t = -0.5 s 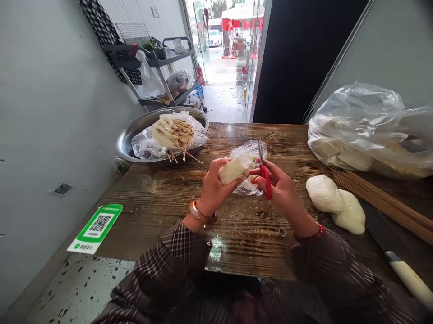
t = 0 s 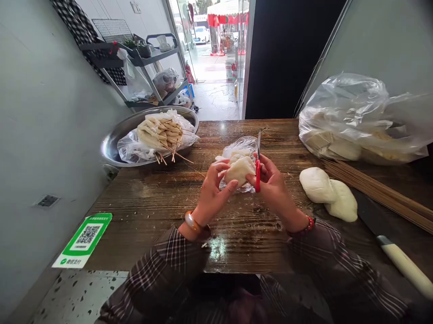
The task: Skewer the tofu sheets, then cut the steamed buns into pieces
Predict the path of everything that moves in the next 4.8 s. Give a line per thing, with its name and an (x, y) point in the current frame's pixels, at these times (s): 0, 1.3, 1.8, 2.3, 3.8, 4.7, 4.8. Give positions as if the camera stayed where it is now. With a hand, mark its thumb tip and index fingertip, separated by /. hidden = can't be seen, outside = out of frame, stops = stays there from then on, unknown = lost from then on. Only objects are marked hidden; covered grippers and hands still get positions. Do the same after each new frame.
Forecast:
red-handled scissors: (258, 165) (253, 188) (256, 189) (257, 190) (258, 189) (256, 184) (255, 185)
white steamed bun: (239, 172) (224, 177) (228, 179) (230, 179) (235, 181) stops
left hand: (238, 183)/(232, 169) (226, 174)/(227, 166) (231, 178)/(231, 169) (233, 178)/(232, 170) (237, 181)/(238, 170) (232, 175)/(237, 170) (233, 174)/(238, 169)
right hand: (245, 176)/(252, 153) (248, 206)/(242, 175) (252, 208)/(242, 181) (253, 210)/(244, 188) (252, 202)/(243, 183) (251, 196)/(251, 182) (251, 197)/(252, 182)

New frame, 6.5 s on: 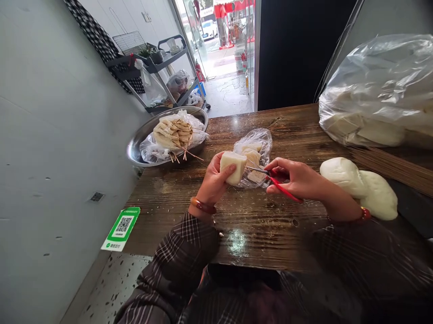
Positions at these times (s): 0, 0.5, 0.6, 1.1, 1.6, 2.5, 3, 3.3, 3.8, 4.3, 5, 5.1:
red-handled scissors: (270, 176) (271, 179) (270, 179) (271, 181) (270, 180) (271, 179) (271, 181) (268, 180) (268, 178) (268, 182) (279, 167) (282, 166)
white steamed bun: (233, 167) (237, 169) (238, 169) (241, 170) (238, 168) (243, 169) (247, 173) (244, 171) (243, 172) (250, 176) (236, 169) (235, 168)
left hand: (236, 166)/(230, 154) (241, 170)/(235, 155) (242, 171)/(235, 155) (246, 172)/(238, 156) (242, 170)/(236, 156) (244, 171)/(243, 159) (250, 174)/(252, 164) (245, 171)/(250, 164) (241, 166)/(249, 162) (252, 177)/(253, 169) (234, 162)/(236, 159) (233, 160)/(236, 158)
right hand: (266, 191)/(265, 175) (266, 195)/(263, 176) (265, 196)/(263, 176) (264, 197)/(263, 177) (263, 189)/(263, 178) (263, 192)/(261, 175) (263, 191)/(259, 175) (261, 187)/(259, 176) (261, 188)/(258, 174) (260, 193)/(258, 164) (268, 172)/(271, 156) (270, 168)/(274, 154)

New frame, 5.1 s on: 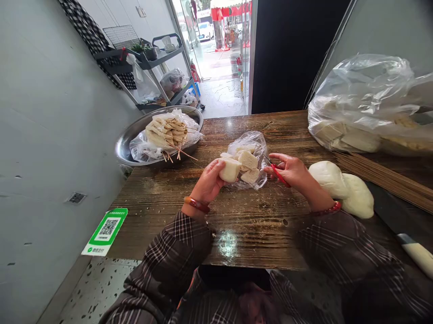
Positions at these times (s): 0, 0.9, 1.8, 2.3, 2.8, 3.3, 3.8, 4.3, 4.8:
red-handled scissors: (274, 168) (261, 148) (237, 139) (239, 133) (242, 128) (235, 125) (249, 154) (251, 136) (263, 164)
white steamed bun: (229, 169) (210, 164) (226, 169) (224, 167) (219, 165) (223, 162) (219, 179) (224, 191) (211, 178)
small clear plastic bag of bun slices: (248, 158) (248, 158) (245, 169) (245, 168) (245, 164) (242, 162) (234, 165) (242, 164) (242, 161)
left hand: (227, 162)/(231, 159) (206, 152)/(208, 158) (227, 156)/(230, 151) (224, 153)/(230, 155) (213, 151)/(226, 147) (222, 147)/(227, 150) (218, 163)/(226, 165) (232, 182)/(235, 180) (216, 168)/(221, 167)
right hand: (263, 170)/(266, 156) (253, 153)/(255, 134) (229, 146)/(228, 130) (230, 143)/(232, 130) (233, 135)/(236, 125) (232, 137)/(227, 122) (240, 160)/(238, 141) (247, 139)/(246, 127) (253, 172)/(253, 158)

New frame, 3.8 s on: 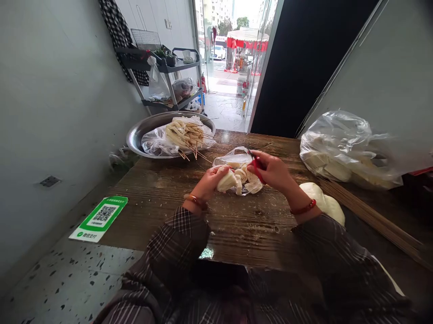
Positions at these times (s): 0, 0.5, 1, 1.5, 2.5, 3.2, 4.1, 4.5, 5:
red-handled scissors: (256, 165) (257, 150) (267, 174) (270, 177) (263, 189) stops
white steamed bun: (227, 181) (229, 193) (222, 179) (231, 169) (238, 168) (243, 171) (241, 171) (243, 172) (245, 174)
left hand: (231, 167)/(234, 170) (239, 185)/(238, 185) (230, 171)/(229, 171) (239, 161)/(235, 164) (242, 171)/(240, 162) (247, 175)/(245, 167) (244, 173)/(244, 166) (246, 174)/(247, 168) (249, 177)/(251, 172)
right hand: (248, 168)/(248, 152) (254, 152)/(254, 142) (259, 180)/(258, 168) (262, 178)/(259, 170) (256, 200)/(253, 179) (258, 202)/(251, 183) (256, 195)/(251, 185) (256, 199)/(251, 183) (254, 195)/(250, 186)

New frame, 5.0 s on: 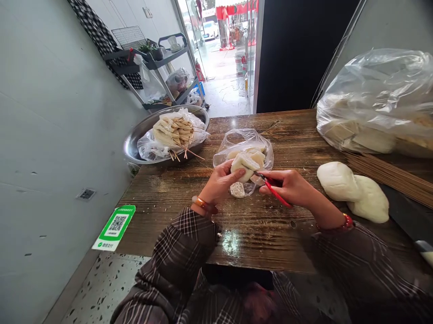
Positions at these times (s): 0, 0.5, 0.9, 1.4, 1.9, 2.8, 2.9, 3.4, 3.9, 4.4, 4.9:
red-handled scissors: (267, 183) (265, 182) (265, 184) (265, 182) (259, 178) (257, 169) (260, 164) (265, 172) (265, 177) stops
white steamed bun: (244, 167) (243, 168) (248, 174) (245, 174) (246, 174) (235, 166) (232, 163) (229, 160) (230, 158) (236, 160) (234, 161)
left hand: (247, 171)/(251, 163) (239, 166)/(246, 163) (249, 174)/(253, 168) (244, 170)/(250, 166) (247, 176)/(250, 173) (230, 162)/(236, 157) (227, 160)/(236, 156) (230, 161)/(234, 155) (230, 161)/(231, 152) (237, 164)/(238, 156) (237, 164)/(237, 157)
right hand: (258, 190)/(254, 178) (258, 190)/(253, 175) (256, 195)/(254, 182) (258, 191)/(256, 168) (251, 187)/(254, 159) (247, 172)/(247, 155) (249, 171)/(252, 151) (254, 181)/(255, 157) (256, 193)/(253, 158) (255, 196)/(252, 162) (256, 187)/(254, 161)

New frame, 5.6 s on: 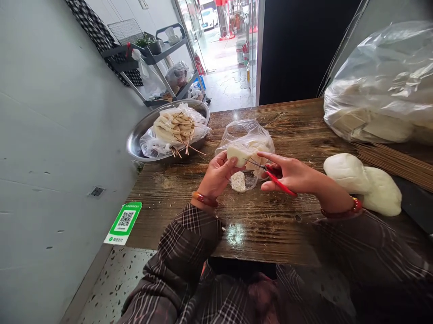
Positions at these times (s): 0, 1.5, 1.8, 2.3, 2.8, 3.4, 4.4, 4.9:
red-handled scissors: (269, 174) (265, 175) (266, 174) (267, 177) (268, 177) (269, 178) (258, 171) (256, 165)
white steamed bun: (237, 156) (243, 161) (244, 161) (244, 159) (246, 163) (247, 164) (236, 162) (236, 162)
left hand: (238, 159)/(240, 152) (242, 165)/(244, 159) (241, 165)/(243, 157) (240, 166)/(240, 154) (244, 168)/(242, 159) (246, 169)/(246, 161) (232, 162)/(237, 157) (233, 162)/(236, 158)
right hand: (259, 188)/(255, 153) (253, 188)/(256, 148) (256, 190)/(257, 148) (258, 193)/(255, 151) (258, 191)/(256, 152) (259, 192)/(255, 154) (247, 183)/(242, 153) (245, 178)/(242, 155)

